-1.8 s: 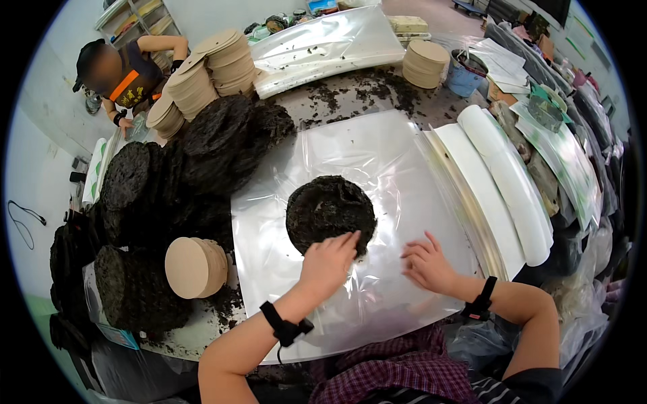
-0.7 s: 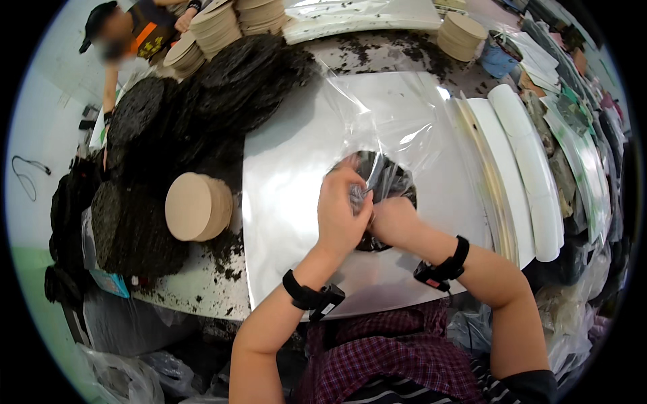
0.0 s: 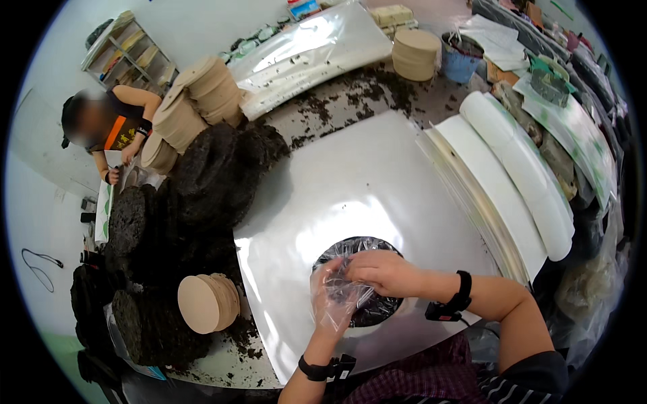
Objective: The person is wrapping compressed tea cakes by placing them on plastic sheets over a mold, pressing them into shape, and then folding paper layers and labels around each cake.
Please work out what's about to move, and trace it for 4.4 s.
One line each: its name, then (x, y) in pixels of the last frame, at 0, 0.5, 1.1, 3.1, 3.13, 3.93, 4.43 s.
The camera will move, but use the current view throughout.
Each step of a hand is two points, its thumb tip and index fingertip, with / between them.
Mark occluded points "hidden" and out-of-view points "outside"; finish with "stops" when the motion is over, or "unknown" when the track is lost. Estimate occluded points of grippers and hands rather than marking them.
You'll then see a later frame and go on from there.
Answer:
dark round compressed cake: (359, 281) (366, 267) (373, 272) (329, 318) (333, 312) (234, 69) hidden
metal ring mold: (358, 283) (358, 283) (358, 283) (323, 334) (318, 336) (368, 342) (362, 367)
clear plastic wrapping sheet: (349, 283) (366, 269) (374, 272) (327, 320) (332, 314) (237, 67) hidden
curled white label sheets: (511, 177) (511, 177) (519, 164) (507, 217) stops
left hand: (359, 284)/(339, 262) (372, 285)/(361, 246) (384, 286)/(367, 248) (273, 324)/(272, 310) (271, 326)/(270, 313) (319, 380)/(317, 372) (286, 326)/(287, 321)
right hand: (362, 283)/(348, 278) (382, 288)/(372, 273) (500, 172)/(494, 160) (362, 352)/(345, 342) (368, 342)/(351, 332) (361, 216)/(347, 186) (403, 376)/(401, 369)

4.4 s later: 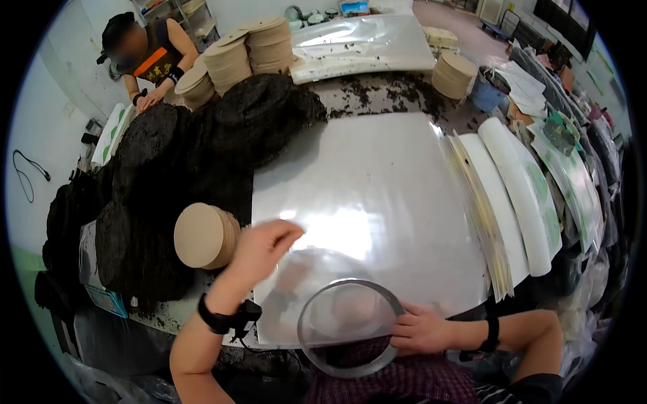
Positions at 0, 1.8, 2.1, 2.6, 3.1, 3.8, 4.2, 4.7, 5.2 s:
dark round compressed cake: (253, 99) (364, 118) (371, 220) (365, 208) (368, 212) (354, 227) (351, 219) (363, 230) (361, 231)
metal ring mold: (352, 328) (363, 228) stops
clear plastic wrapping sheet: (359, 227) (366, 235) (366, 235) (366, 235) (366, 235) (366, 235) (334, 226) (365, 205) (352, 231)
round cardboard disc: (199, 235) (367, 225) hidden hidden hidden hidden hidden hidden hidden
left hand: (298, 249)/(300, 245) (330, 187)/(352, 179) (344, 208)/(331, 176) (389, 234)/(376, 186) unknown
right hand: (396, 342)/(397, 333) (423, 149)/(416, 109) (404, 215)/(409, 192) (381, 223)/(373, 211) (362, 239)/(341, 194) (402, 322)/(401, 308) (361, 275)/(354, 236) (360, 262)/(372, 259) (369, 209)/(363, 188)

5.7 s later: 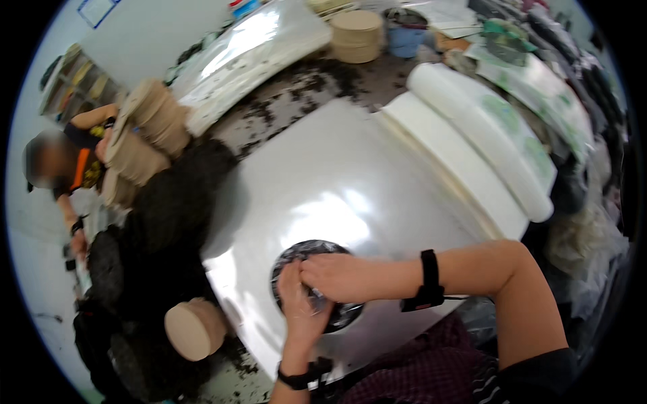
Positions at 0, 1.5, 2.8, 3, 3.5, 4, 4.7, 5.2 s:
dark round compressed cake: (317, 286) (332, 295) (317, 297) (352, 266) (94, 109) hidden hidden hidden
dark round compressed cake: hidden hidden hidden hidden hidden (144, 301) (144, 301) (124, 266)
metal ring mold: (317, 288) (317, 288) (302, 368) (331, 348) (342, 350) (342, 387) (305, 283) (305, 283)
clear plastic wrapping sheet: (317, 286) (332, 282) (334, 266) (363, 247) (138, 64) hidden hidden hidden
clear plastic wrapping sheet: hidden hidden hidden hidden (275, 329) (315, 298) (340, 255) (340, 255)
round cardboard disc: hidden hidden (197, 341) (197, 341) (197, 341) (197, 341) (197, 341) (182, 348)
round green and white label: hidden (425, 142) (316, 288) hidden hidden hidden hidden hidden
curled white label sheets: (477, 141) (489, 162) (490, 143) stops
left hand: (330, 290)/(301, 261) (338, 296)/(321, 268) (256, 360)/(250, 349) (288, 338)/(287, 329) (311, 392)/(308, 385) (292, 366)/(292, 364) (253, 366)/(235, 352) (196, 365)/(186, 355)
right hand: (322, 288)/(310, 278) (443, 225)/(438, 188) (352, 309)/(339, 295) (385, 242)/(383, 235) (273, 313)/(260, 262) (389, 393)/(380, 385) (365, 373)/(341, 356) (146, 248)/(135, 244)

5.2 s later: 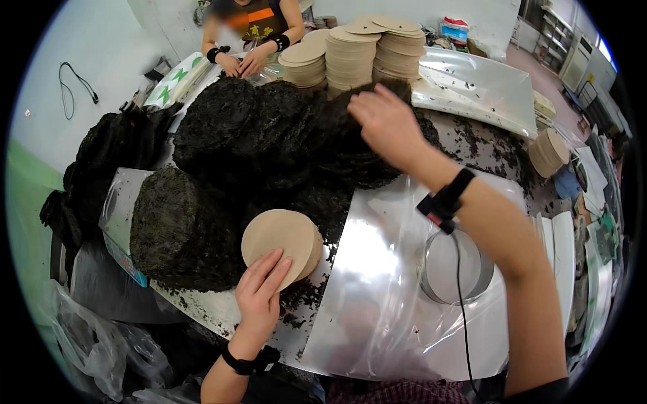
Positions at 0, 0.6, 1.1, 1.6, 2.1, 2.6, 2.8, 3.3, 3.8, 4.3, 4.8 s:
dark round compressed cake: (362, 113) (531, 186) (517, 268) (495, 255) (483, 269) (475, 283) (477, 292) (480, 297) (479, 307) (488, 304) (498, 287)
clear plastic wrapping sheet: (425, 278) (425, 278) (425, 278) (425, 278) (425, 278) (425, 278) (438, 271) (404, 266) (421, 246) (408, 287) (389, 271)
round cardboard disc: (277, 247) (459, 269) hidden hidden hidden hidden hidden hidden hidden hidden hidden
left hand: (287, 280)/(299, 262) (471, 289)/(470, 255) (487, 298)/(492, 246) (464, 290)/(473, 248) (452, 294)/(465, 248) (464, 294)/(462, 262) (462, 303)/(472, 279) (403, 387)/(405, 381) (455, 295)/(454, 270) (461, 304)/(460, 274) (457, 293)/(468, 258)
right hand: (369, 125)/(359, 109) (546, 204)/(540, 193) (500, 300)/(499, 283) (467, 280)/(469, 240) (471, 304)/(475, 276) (543, 260)/(556, 236) (539, 223)/(544, 205) (446, 333)/(463, 294) (447, 322)/(458, 319) (467, 299)/(465, 291) (478, 299)/(476, 293)

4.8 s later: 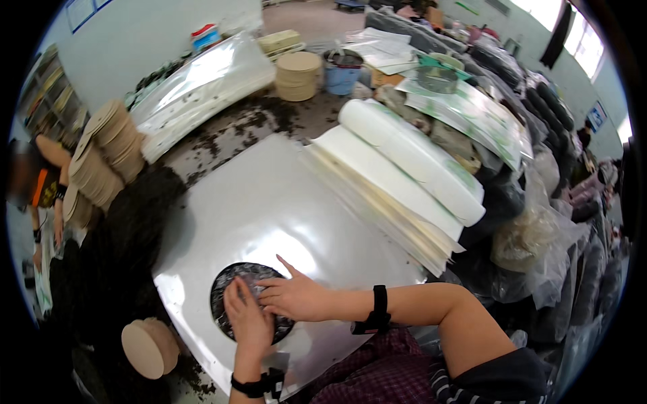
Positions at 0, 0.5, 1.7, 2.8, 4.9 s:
dark round compressed cake: (253, 303) (262, 302) (251, 321) (152, 179) hidden
dark round compressed cake: hidden hidden hidden (114, 253) (120, 181)
clear plastic wrapping sheet: (253, 303) (243, 307) (270, 296) (186, 142) hidden
round cardboard disc: hidden hidden (149, 361) (149, 361) (235, 290)
round green and white label: hidden hidden (255, 330) (152, 179) hidden
curled white label sheets: (409, 164) (408, 165) (405, 146) stops
left hand: (266, 307)/(237, 280) (270, 305)/(244, 279) (273, 320)/(257, 303) (240, 386)/(224, 372) (262, 299)/(232, 270)
right hand: (273, 308)/(271, 302) (440, 179)/(436, 163) (296, 353)/(263, 323) (205, 221)/(208, 191) (127, 172)/(115, 139)

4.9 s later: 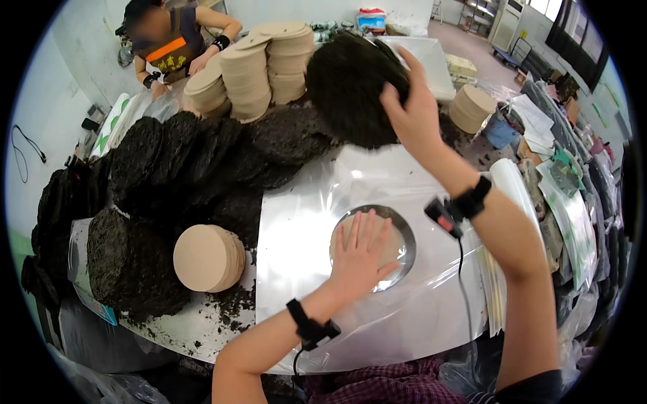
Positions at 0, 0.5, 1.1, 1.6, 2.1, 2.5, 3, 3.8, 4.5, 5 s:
dark round compressed cake: (357, 89) (384, 251) (382, 239) (381, 243) (391, 268) (392, 267) (375, 256) (370, 262) (389, 271) (377, 262)
left hand: (394, 267)/(388, 229) (348, 234)/(343, 212) (391, 263)/(394, 231) (399, 247)/(391, 219) (397, 290)/(398, 260) (398, 293)/(402, 263) (389, 289)/(394, 258) (383, 279)/(384, 246) (394, 303)/(399, 281) (365, 342)/(364, 332)
right hand: (388, 90)/(397, 57) (413, 237)/(427, 212) (387, 251)/(369, 222) (384, 261)/(359, 232) (392, 290)/(368, 267) (392, 297)/(366, 267) (372, 282)/(347, 253) (389, 250)/(379, 224) (434, 330)/(438, 306) (422, 326)/(422, 303)

